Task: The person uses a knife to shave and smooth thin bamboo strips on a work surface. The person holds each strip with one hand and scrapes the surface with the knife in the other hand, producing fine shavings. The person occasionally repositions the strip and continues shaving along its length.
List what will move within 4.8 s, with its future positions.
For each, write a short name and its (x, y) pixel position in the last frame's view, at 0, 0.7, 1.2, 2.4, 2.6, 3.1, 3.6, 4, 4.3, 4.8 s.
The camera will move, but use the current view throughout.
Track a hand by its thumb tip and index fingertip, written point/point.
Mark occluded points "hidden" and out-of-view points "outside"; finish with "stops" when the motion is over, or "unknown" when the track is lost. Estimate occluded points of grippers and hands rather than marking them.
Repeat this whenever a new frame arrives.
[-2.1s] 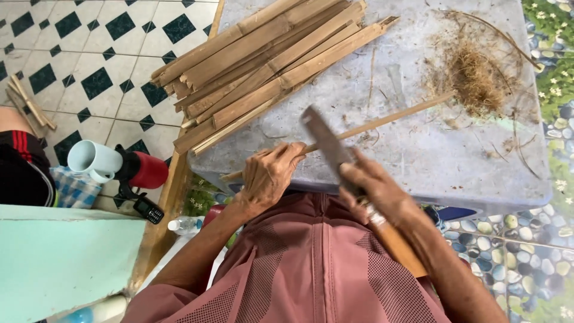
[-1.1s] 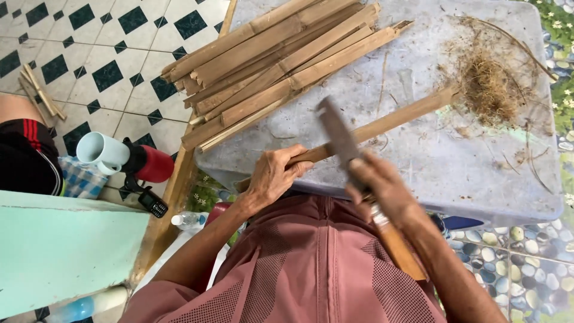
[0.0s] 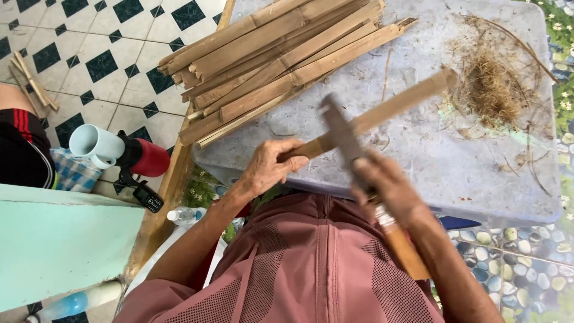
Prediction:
knife with wooden handle: (370, 184) (460, 158) (381, 177) (435, 161) (433, 161) (436, 161) (435, 161) (429, 159) stops
bamboo strip: (345, 132) (338, 134) (347, 136) (260, 33) (231, 14) (246, 3) (250, 6) (232, 11) stops
bamboo strip: (289, 59) (289, 59) (289, 59) (289, 59) (289, 59) (289, 59) (289, 59) (289, 59) (285, 60) (292, 44)
left hand: (305, 161)/(307, 155) (300, 163)/(303, 142) (306, 170)/(314, 146) (251, 61)/(247, 39) (242, 32)/(236, 10) (236, 16)/(243, 9) (232, 5)/(236, 2) (265, 65)/(260, 56) (272, 79)/(264, 67) (272, 62)/(267, 57)
right hand: (359, 163)/(345, 164) (460, 131)/(449, 137) (373, 162)/(362, 149) (438, 134)/(435, 140) (437, 135)/(426, 136) (439, 135)/(428, 135) (438, 135)/(429, 137) (431, 135)/(423, 136) stops

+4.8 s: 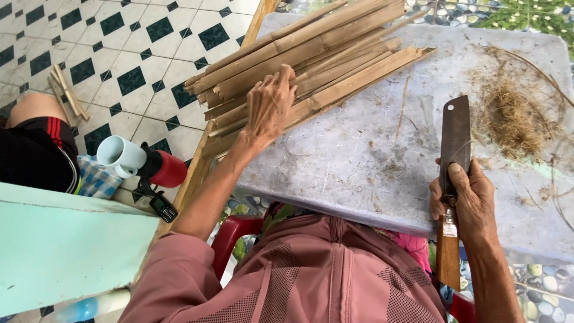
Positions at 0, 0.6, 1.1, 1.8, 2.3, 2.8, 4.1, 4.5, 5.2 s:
knife with wooden handle: (451, 190) (460, 192) (427, 212) (383, 224) (381, 225) (382, 218) (396, 214) (393, 215) (398, 212)
bamboo strip: (316, 71) (348, 153) (370, 154) (367, 163) (371, 168) (375, 161) stops
left hand: (295, 86)/(291, 82) (324, 165)/(325, 157) (337, 175)/(334, 159) (339, 179)/(337, 161) (344, 180)/(337, 168) (345, 177)/(342, 167) (341, 179)/(338, 172) stops
right hand: (454, 165)/(444, 165) (468, 164)/(449, 162) (422, 183)/(421, 156) (373, 199)/(375, 167) (371, 200)/(375, 168) (370, 194)/(370, 160) (386, 191)/(391, 160) stops

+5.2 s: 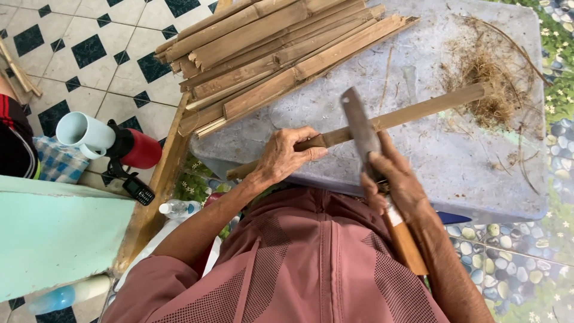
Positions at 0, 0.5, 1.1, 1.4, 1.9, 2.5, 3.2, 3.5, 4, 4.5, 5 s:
knife with wooden handle: (381, 179) (386, 175) (404, 170) (435, 165) (458, 160) (399, 186) (400, 175) (400, 176) (392, 176) (416, 171) (419, 171)
bamboo strip: (356, 130) (353, 131) (332, 137) (325, 136) (322, 134) (330, 134) (327, 131) (327, 129) (331, 130) (324, 129) (329, 132)
left hand: (327, 149)/(322, 141) (322, 149)/(319, 140) (318, 144)/(317, 142) (310, 145)/(311, 141) (311, 143)/(306, 138) (315, 145)/(314, 139) (313, 136)/(316, 132) stops
right hand: (373, 158)/(375, 127) (379, 154)/(381, 122) (401, 148)/(404, 117) (435, 140)/(432, 120) (467, 134)/(483, 101) (394, 157)/(390, 135) (392, 149)/(392, 120) (395, 150)/(396, 122) (386, 152)/(387, 124) (413, 144)/(407, 117) (414, 144)/(415, 121)

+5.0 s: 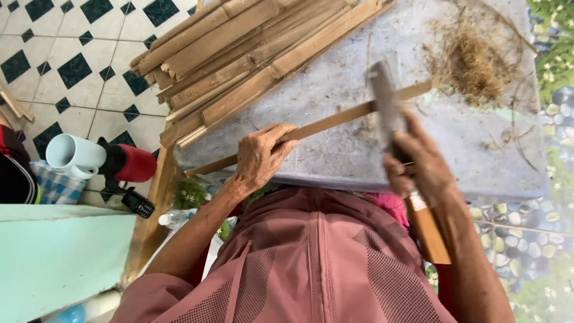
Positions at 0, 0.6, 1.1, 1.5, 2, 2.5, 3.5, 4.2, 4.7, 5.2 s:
knife with wooden handle: (406, 161) (425, 156) (423, 149) (455, 150) (384, 180) (416, 159) (364, 180) (360, 181) (387, 159) (396, 160)
bamboo strip: (310, 129) (308, 129) (302, 129) (242, 72) (234, 92) (335, 146) (349, 116) (344, 122) (313, 125) (302, 129)
left hand: (294, 137)/(295, 130) (293, 135)/(294, 131) (292, 140)/(292, 131) (247, 111)/(241, 103) (248, 95)/(243, 85) (298, 138)/(337, 133) (305, 138)/(300, 142) (305, 139)/(298, 145) (299, 131)/(293, 145) (300, 134)/(291, 142)
right hand: (399, 134)/(398, 109) (411, 131)/(417, 99) (416, 126)/(413, 113) (459, 116)/(459, 105) (380, 158)/(375, 121) (415, 141)/(413, 103) (359, 148)/(356, 130) (353, 150)/(346, 150) (387, 128)/(375, 128) (408, 132)/(394, 126)

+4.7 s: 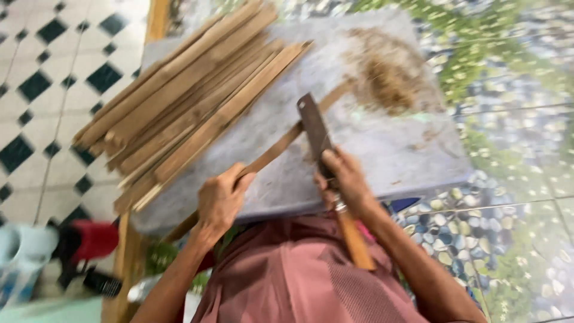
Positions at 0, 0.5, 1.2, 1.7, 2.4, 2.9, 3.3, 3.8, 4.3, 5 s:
knife with wooden handle: (332, 179) (337, 179) (325, 182) (327, 167) (293, 197) (291, 197) (324, 167) (354, 159) (346, 167) (340, 173)
bamboo strip: (260, 163) (252, 168) (256, 160) (261, 153) (280, 152) (282, 154) (274, 153) (272, 154) (262, 153) (277, 160)
left hand: (248, 171)/(246, 185) (251, 173)/(245, 182) (254, 175)/(249, 169) (253, 180)/(250, 175) (256, 177)/(259, 172) (258, 178)/(260, 177) (256, 179)/(256, 177) (252, 180)/(249, 174) (256, 186)/(248, 167) (259, 183)/(258, 166)
right hand: (324, 152)/(315, 154) (339, 153)/(329, 150) (323, 167)/(320, 154) (321, 151)/(316, 151) (286, 182)/(280, 190) (286, 177)/(285, 190) (317, 150)/(309, 153) (344, 137)/(335, 138) (337, 144)/(335, 152) (341, 149)/(334, 154)

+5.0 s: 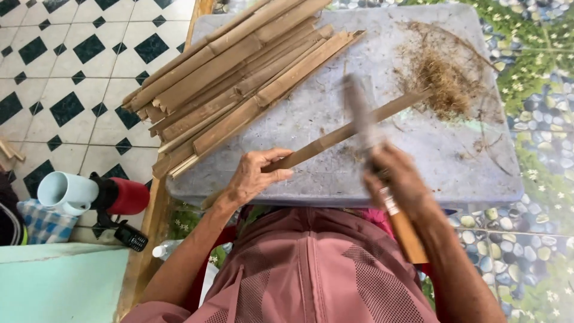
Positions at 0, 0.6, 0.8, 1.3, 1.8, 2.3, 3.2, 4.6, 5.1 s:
knife with wooden handle: (380, 170) (426, 152) (389, 179) (419, 164) (385, 172) (366, 177) (366, 139) (428, 127) (379, 138)
bamboo strip: (316, 148) (301, 139) (282, 115) (309, 141) (318, 143) (325, 148) (311, 156) (293, 131) (312, 163)
left hand: (295, 169)/(295, 152) (278, 169)/(278, 147) (270, 152)/(267, 132) (290, 170)/(290, 150) (297, 169)/(296, 153) (298, 171)/(298, 155) (297, 180)/(313, 156) (280, 160)/(289, 138) (301, 175)/(316, 163)
right hand: (386, 145)/(377, 150) (421, 133)/(412, 140) (376, 162)/(370, 156) (413, 152)/(417, 153) (373, 159)/(364, 166) (367, 163)/(358, 164) (365, 151)/(358, 123) (406, 135)/(420, 114) (361, 137)/(372, 140)

